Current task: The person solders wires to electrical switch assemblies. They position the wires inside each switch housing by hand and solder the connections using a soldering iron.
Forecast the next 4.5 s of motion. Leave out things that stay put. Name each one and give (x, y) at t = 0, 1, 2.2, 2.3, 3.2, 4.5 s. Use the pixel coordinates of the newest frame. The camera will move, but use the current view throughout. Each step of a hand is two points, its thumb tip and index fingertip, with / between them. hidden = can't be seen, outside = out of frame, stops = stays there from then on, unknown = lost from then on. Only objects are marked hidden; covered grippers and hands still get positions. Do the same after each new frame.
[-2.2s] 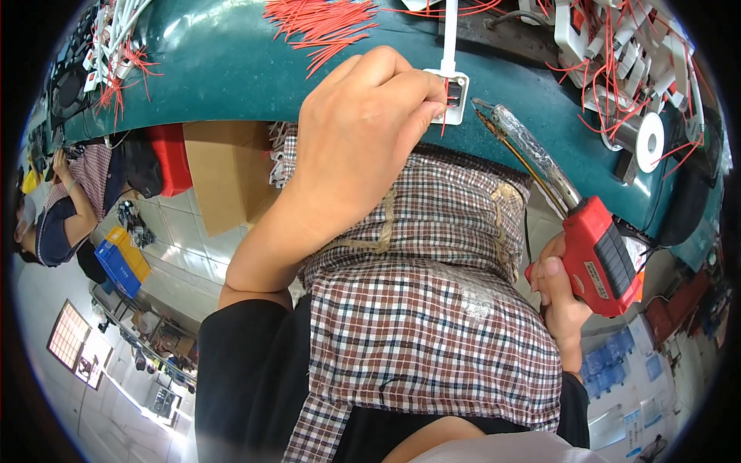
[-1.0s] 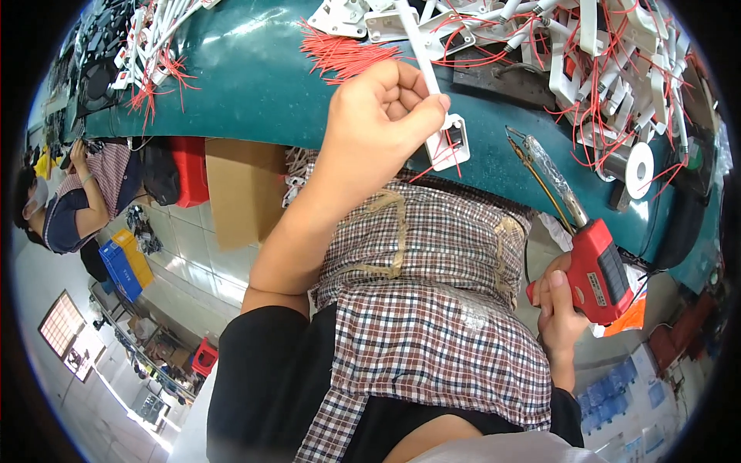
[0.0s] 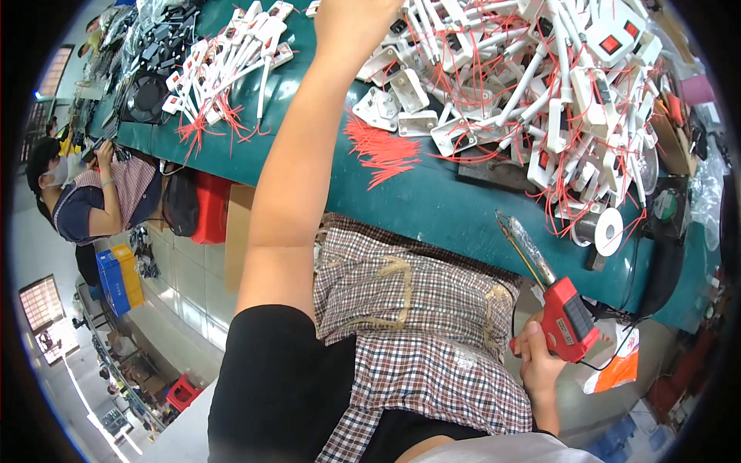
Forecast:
red soldering gun: (558, 299) (575, 302) (571, 304) (572, 304) (564, 305) (546, 310)
white switch assembly with stem: hidden (463, 208) (458, 206) (457, 205) (448, 197) (458, 206)
left hand: outside (473, 135)/(491, 132) (436, 229)/(450, 224) (423, 238)/(447, 236) (448, 222)/(445, 216) (449, 225)/(450, 216)
right hand: (529, 323)/(528, 325) (545, 318)/(540, 331) (537, 326)/(537, 329) (538, 324)/(539, 328) (528, 329)/(529, 331) (513, 335)/(518, 339)

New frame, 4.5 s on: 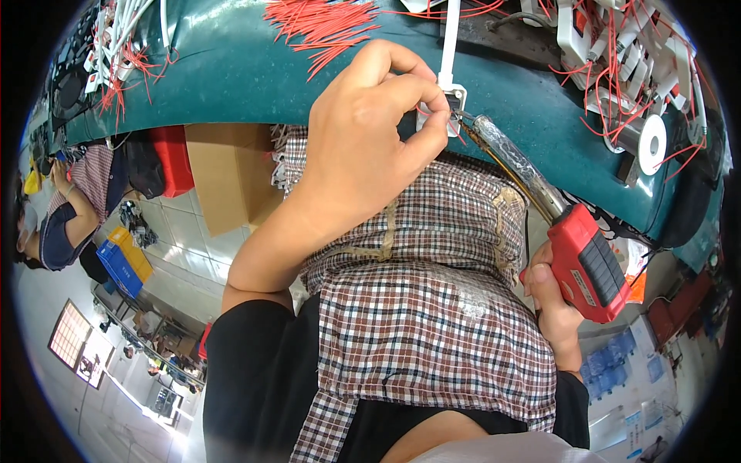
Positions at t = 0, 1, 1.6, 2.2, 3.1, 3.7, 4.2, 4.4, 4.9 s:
red soldering gun: (572, 234) (574, 234) (587, 237) (595, 236) (594, 236) (578, 241) (572, 237) stops
short red wire: hidden hidden hidden hidden (335, 28) (448, 113) stops
left hand: (436, 115)/(436, 103) (433, 116)/(437, 107) (436, 117)/(436, 107) (437, 126)/(425, 94) (339, 37)/(328, 30) (423, 126)/(432, 123) (430, 124)/(436, 124) stops
right hand: (531, 264)/(536, 266) (535, 267)/(539, 263) (541, 269)/(549, 264) (552, 263)/(555, 261) (552, 261)/(553, 262) (535, 273)/(541, 264) (529, 267)/(536, 263) stops

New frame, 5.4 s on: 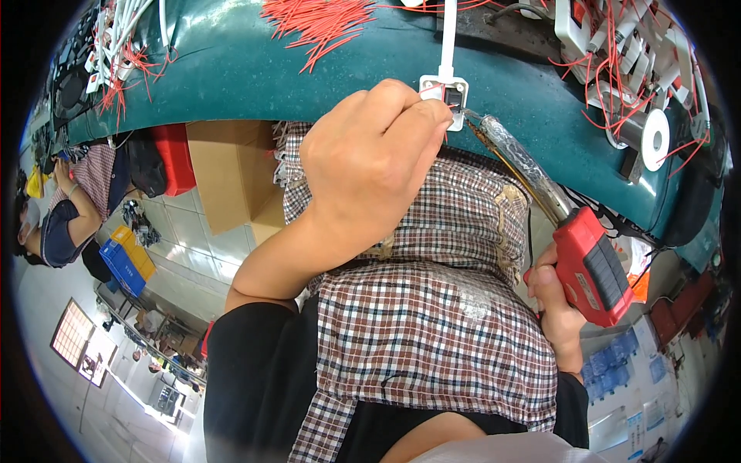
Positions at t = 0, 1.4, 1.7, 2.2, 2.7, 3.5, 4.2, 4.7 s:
red soldering gun: (578, 236) (583, 236) (588, 237) (598, 236) (593, 225) stops
white switch assembly with stem: (446, 81) (446, 81) (446, 81) (449, 71) outside outside stops
right hand: (539, 267)/(545, 261) (541, 266)/(545, 258) (545, 266)/(547, 260) (553, 261)/(554, 253) (555, 251)/(554, 246) stops

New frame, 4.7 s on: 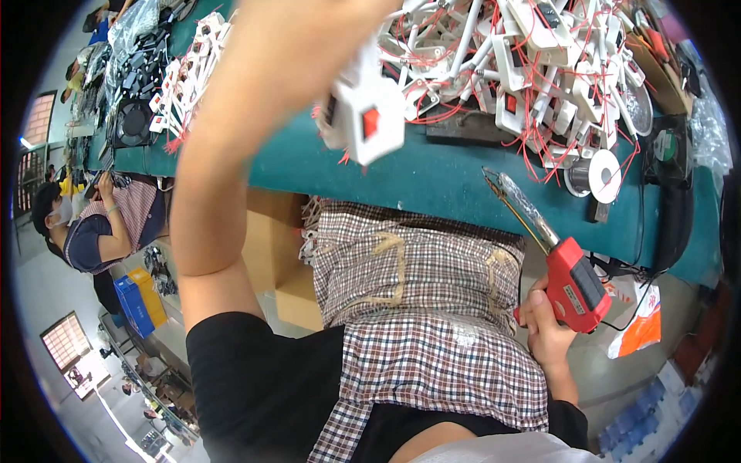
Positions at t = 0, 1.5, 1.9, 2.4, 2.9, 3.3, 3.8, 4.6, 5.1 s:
red soldering gun: (564, 262) (595, 276) (589, 281) (589, 287) (581, 296) (573, 291) (560, 287) stops
white switch assembly with stem: (372, 104) (477, 172) (476, 174) (476, 174) (474, 172) (468, 172) stops
white switch assembly with stem: (337, 104) (410, 155) stops
white switch assembly with stem: (353, 81) (430, 152) stops
left hand: outside/(379, 10) (478, 215)/(479, 196) (397, 191)/(398, 186) (458, 228)/(473, 223) (469, 189)/(466, 160) (469, 202)/(469, 196) (457, 197)/(454, 195) stops
right hand: (532, 292)/(535, 282) (557, 299)/(558, 288) (551, 302)/(552, 297) (549, 309)/(549, 304) (542, 318)/(548, 307) (534, 316)/(542, 303) (526, 313)/(532, 307) (529, 310)/(533, 308) (527, 312)/(533, 313)

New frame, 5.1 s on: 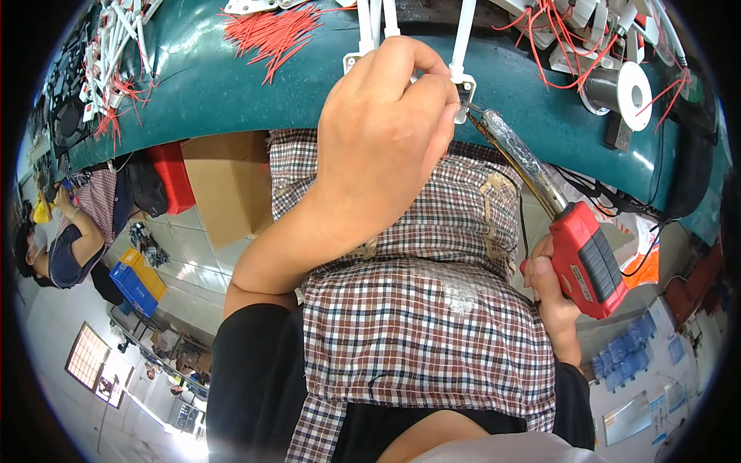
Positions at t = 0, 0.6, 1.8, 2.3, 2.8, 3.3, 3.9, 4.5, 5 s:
red soldering gun: (572, 230) (581, 236) (586, 234) (582, 240) (570, 232) (565, 230) (567, 230) (575, 234) (578, 233)
short red wire: hidden hidden (282, 44) (440, 107) (454, 104) (455, 105) (454, 105) (454, 104) (451, 110)
left hand: (439, 105)/(440, 101) (440, 105)/(441, 98) (282, 44)/(268, 49) (416, 128)/(416, 120) (437, 118)/(441, 110) (437, 120)/(444, 112) unknown

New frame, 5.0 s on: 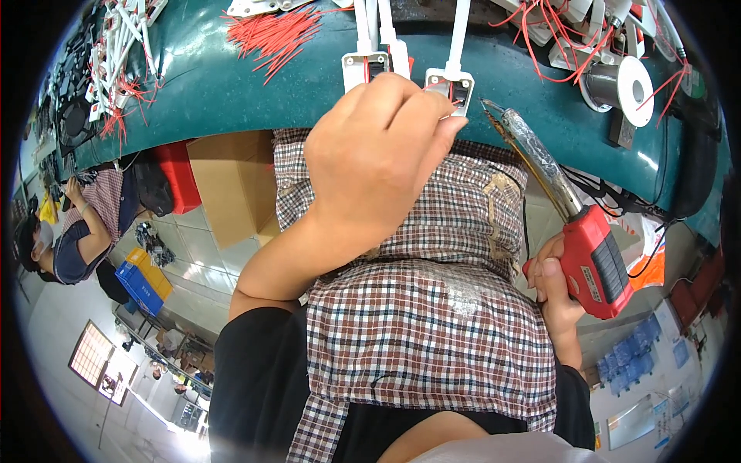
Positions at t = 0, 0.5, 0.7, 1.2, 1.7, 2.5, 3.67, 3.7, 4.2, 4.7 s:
red soldering gun: (584, 234) (598, 228) (596, 230) (596, 229) (598, 234) (603, 240) (596, 223) (596, 223) (568, 204) (577, 200)
white switch assembly with stem: (452, 74) (456, 79) (307, 2) (142, 56) stops
white switch assembly with stem: (366, 58) (366, 58) (366, 58) (366, 58) (387, 54) (393, 43) (380, 64) (379, 64) (385, 68) (389, 70)
white switch assembly with stem: (394, 47) (394, 47) (394, 47) (394, 47) (394, 47) (439, 43) (430, 44) (430, 45) stops
short red wire: (453, 109) (428, 160) hidden hidden hidden hidden hidden hidden hidden hidden
left hand: (446, 117)/(441, 106) (457, 64)/(432, 60) (229, 11)/(246, 2) (338, 84)/(340, 71) (375, 98)/(387, 90) (422, 88)/(428, 82) (389, 80)/(386, 75) (387, 81)/(386, 76) (376, 93)/(375, 82) (374, 96)/(376, 87)
right hand: (542, 258)/(548, 253) (556, 252)/(558, 255) (556, 252)/(559, 254) (553, 253)/(553, 259) (551, 257)/(551, 262) (546, 263)/(550, 262) (539, 252)/(546, 250) (539, 251)/(546, 249) (524, 243)/(533, 234) (527, 241)/(532, 236)

